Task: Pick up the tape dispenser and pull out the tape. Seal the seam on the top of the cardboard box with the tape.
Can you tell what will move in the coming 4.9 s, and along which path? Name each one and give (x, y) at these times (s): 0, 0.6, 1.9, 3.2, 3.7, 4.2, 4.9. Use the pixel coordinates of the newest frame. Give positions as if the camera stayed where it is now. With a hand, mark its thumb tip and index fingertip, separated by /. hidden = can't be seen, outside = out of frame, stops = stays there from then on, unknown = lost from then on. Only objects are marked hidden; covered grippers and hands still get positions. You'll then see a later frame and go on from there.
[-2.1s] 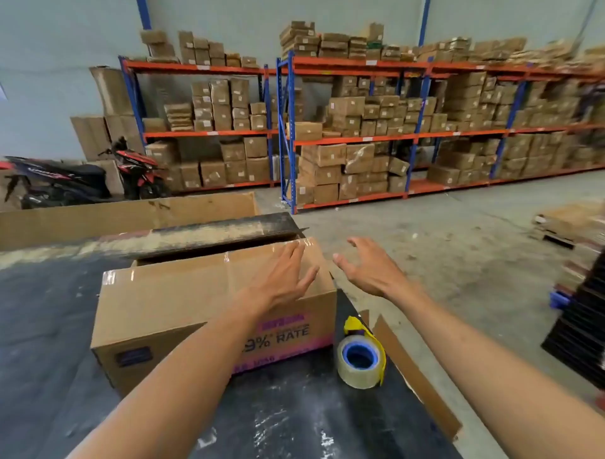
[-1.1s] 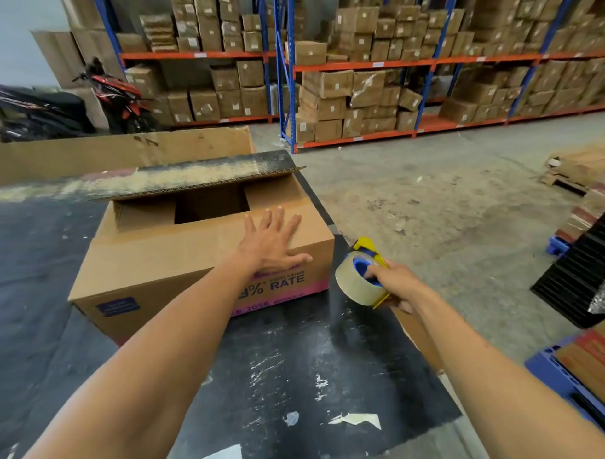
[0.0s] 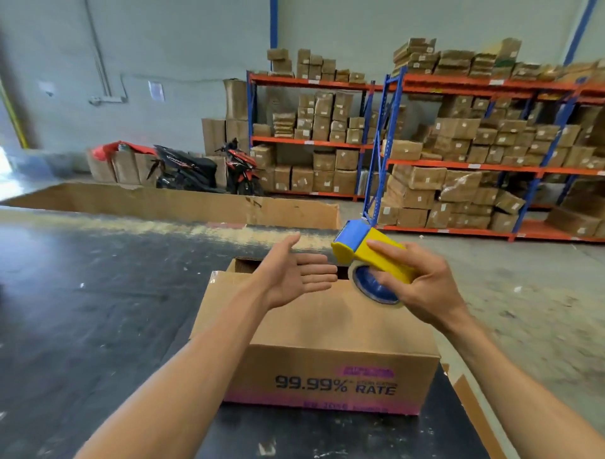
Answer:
yellow and blue tape dispenser: (372, 260) (284, 235) (266, 269) (269, 277) (270, 276) (272, 276) (311, 281)
left hand: (305, 236)/(328, 263) (251, 228)/(258, 222) (215, 277)/(209, 270) (209, 282)/(204, 278) (214, 284)/(197, 265) (240, 299)/(230, 281) (292, 307)/(279, 277)
right hand: (373, 273)/(371, 242) (288, 242)/(286, 215) (264, 271)/(254, 258) (264, 278)/(254, 268) (262, 277)/(252, 268) (264, 279)/(253, 271) (303, 285)/(291, 278)

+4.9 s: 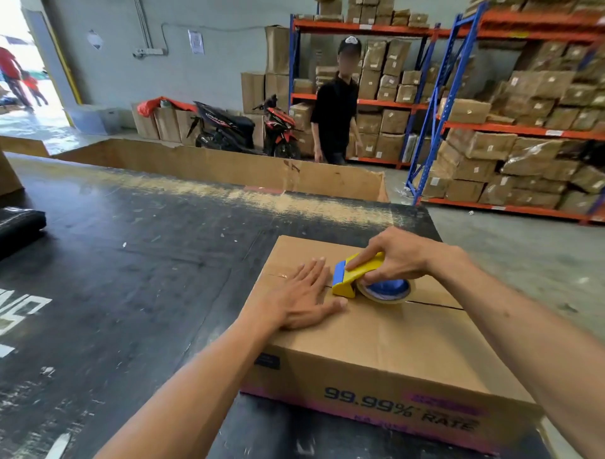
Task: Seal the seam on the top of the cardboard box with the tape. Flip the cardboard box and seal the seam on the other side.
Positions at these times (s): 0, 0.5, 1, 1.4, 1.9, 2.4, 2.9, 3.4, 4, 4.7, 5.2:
brown Glodway cardboard box: (378, 341) (381, 340) (386, 341) (381, 337) (366, 336) (368, 334) (364, 332) (339, 318) (339, 317) (328, 316) (394, 319)
yellow and blue tape dispenser: (373, 276) (379, 278) (444, 289) (441, 288) (501, 299) (496, 298) (549, 307) (509, 305) (522, 321) (523, 298) (485, 274)
left hand: (343, 300)/(326, 260) (345, 308)/(329, 267) (405, 325)/(369, 273) (425, 332)/(389, 277) (418, 331)/(382, 278) (484, 346)/(434, 281) (485, 349)/(431, 283) (489, 345)/(439, 281) (485, 347)/(438, 284) (463, 303)/(426, 273) (432, 364)/(447, 320)
right hand: (358, 276)/(343, 265) (369, 281)/(353, 267) (432, 289)/(411, 279) (426, 288)/(405, 275) (490, 303)/(465, 284) (480, 297)/(455, 283) (534, 314)/(507, 295) (500, 309)/(477, 286) (514, 327)/(485, 309) (525, 307)/(500, 283) (478, 270)/(476, 242)

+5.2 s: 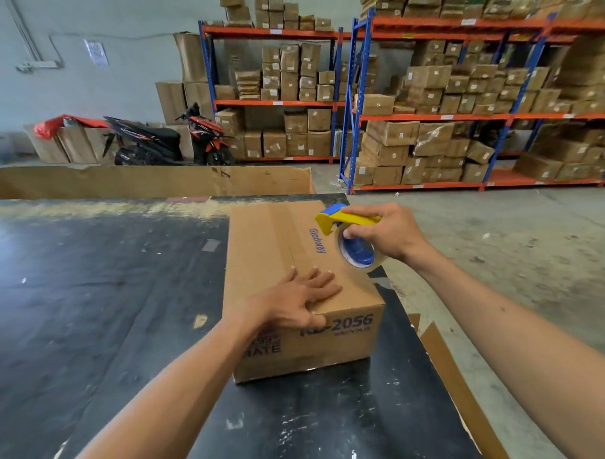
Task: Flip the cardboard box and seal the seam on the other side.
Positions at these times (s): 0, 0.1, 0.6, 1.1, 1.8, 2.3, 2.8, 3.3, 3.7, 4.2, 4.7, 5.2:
brown Glodway cardboard box: (295, 289) (293, 288) (284, 290) (270, 291) (270, 291) (274, 294) (275, 293) (270, 293) (271, 288) (271, 288) (275, 284) (284, 285)
yellow and blue tape dispenser: (352, 235) (341, 240) (341, 258) (338, 265) (276, 301) (278, 319) (268, 315) (269, 312) (267, 312) (310, 310) (309, 312) (367, 309)
left hand: (327, 318)/(339, 280) (335, 320)/(331, 276) (315, 322)/(320, 279) (246, 242)/(283, 268) (235, 290)/(241, 277) (217, 315)/(214, 296) (211, 309)/(205, 289) (235, 309)/(241, 270) (240, 322)/(250, 285) (244, 331)/(250, 284) (282, 319)/(291, 282) (280, 319)/(288, 280)
right hand: (345, 232)/(343, 210) (334, 236)/(333, 215) (333, 251)/(335, 226) (338, 283)/(339, 245) (276, 322)/(267, 289) (285, 342)/(262, 323) (265, 334)/(243, 311) (264, 332)/(246, 307) (263, 333)/(243, 309) (316, 336)/(294, 317) (314, 338)/(293, 317) (377, 334)/(348, 315)

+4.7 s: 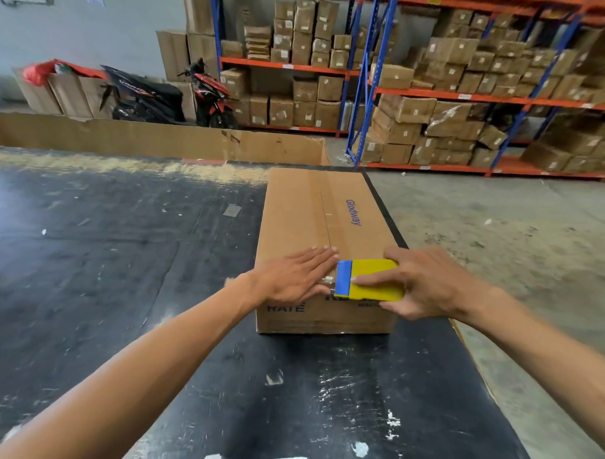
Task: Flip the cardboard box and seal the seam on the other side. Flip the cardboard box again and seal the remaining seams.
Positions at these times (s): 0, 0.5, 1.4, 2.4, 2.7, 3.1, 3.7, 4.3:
brown Glodway cardboard box: (323, 251) (336, 253) (349, 251) (350, 249) (348, 250) (340, 249) (338, 258) (337, 264)
yellow and blue tape dispenser: (371, 280) (427, 281) (434, 277) (466, 277) (446, 280) (458, 266) (459, 240) (430, 232)
left hand: (331, 286)/(336, 251) (331, 286)/(335, 249) (382, 284)/(375, 250) (408, 279)/(397, 246) (409, 278)/(395, 245) (417, 258)/(380, 238) (357, 294)/(348, 256) (316, 292)/(298, 239)
right hand: (378, 305)/(351, 284) (438, 305)/(406, 286) (445, 299)/(414, 280) (480, 304)/(454, 285) (463, 304)/(442, 293) (469, 299)/(452, 278) (450, 248)/(442, 222) (422, 223)/(424, 198)

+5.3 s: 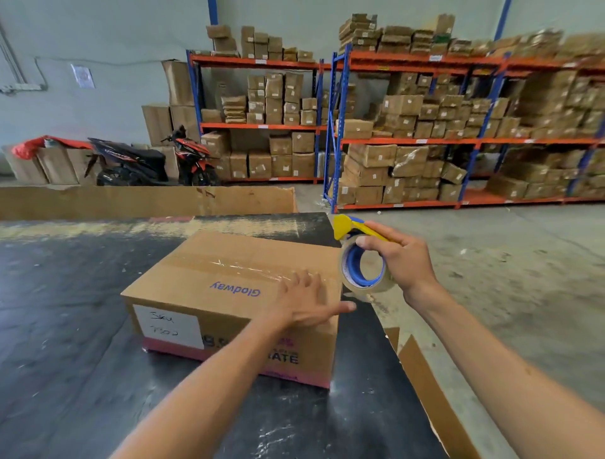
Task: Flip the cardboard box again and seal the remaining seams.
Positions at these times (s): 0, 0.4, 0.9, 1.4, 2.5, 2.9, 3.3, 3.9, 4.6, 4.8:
brown Glodway cardboard box: (241, 303) (270, 297) (289, 294) (287, 296) (287, 296) (289, 296) (292, 294) stops
yellow and blue tape dispenser: (363, 252) (336, 262) (311, 265) (326, 284) (292, 311) (304, 318) (291, 316) (285, 311) (307, 309) (343, 305)
left hand: (351, 307)/(316, 276) (288, 333)/(308, 298) (303, 321)/(296, 288) (288, 282)/(286, 277) (251, 296)/(253, 272) (234, 314)/(228, 287) (233, 321)/(226, 294) (244, 292)/(244, 267) (268, 321)/(268, 288) (269, 321)/(269, 287)
right hand: (359, 241)/(364, 225) (332, 250)/(339, 233) (311, 253)/(315, 235) (326, 278)/(330, 250) (303, 325)/(293, 291) (319, 330)/(299, 309) (304, 334)/(283, 315) (295, 327)/(274, 309) (329, 332)/(309, 316) (364, 329)/(339, 311)

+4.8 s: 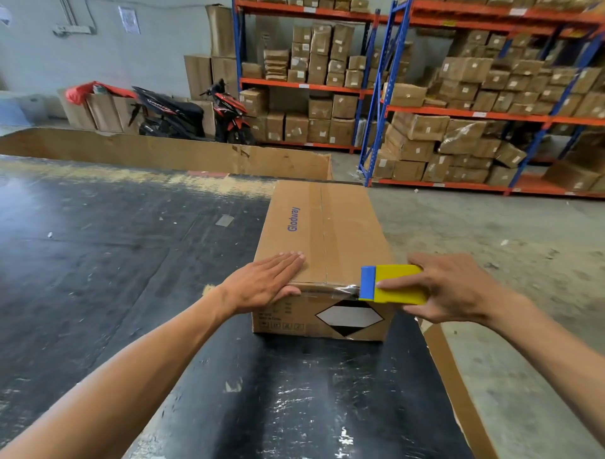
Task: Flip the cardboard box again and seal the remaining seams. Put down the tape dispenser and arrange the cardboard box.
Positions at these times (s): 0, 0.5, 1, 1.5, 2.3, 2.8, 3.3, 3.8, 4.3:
brown Glodway cardboard box: (321, 259) (324, 257) (324, 258) (322, 255) (320, 254) (311, 254) (311, 251) (285, 255) (268, 262)
yellow and blue tape dispenser: (394, 284) (401, 284) (446, 289) (453, 288) (423, 289) (411, 337) stops
left hand: (299, 287)/(301, 253) (355, 292)/(358, 257) (352, 292)/(355, 258) (390, 291)/(384, 262) (416, 277)/(384, 269) (393, 277)/(373, 250) (387, 282)/(358, 253) (266, 301)/(272, 253) (220, 287)/(219, 243)
right hand: (402, 311)/(376, 288) (401, 308)/(376, 286) (444, 318)/(417, 290) (452, 313)/(426, 291) (417, 306)/(409, 289) (421, 324)/(421, 346) (371, 231)/(363, 222) (298, 268)/(296, 256) (276, 257)/(288, 245)

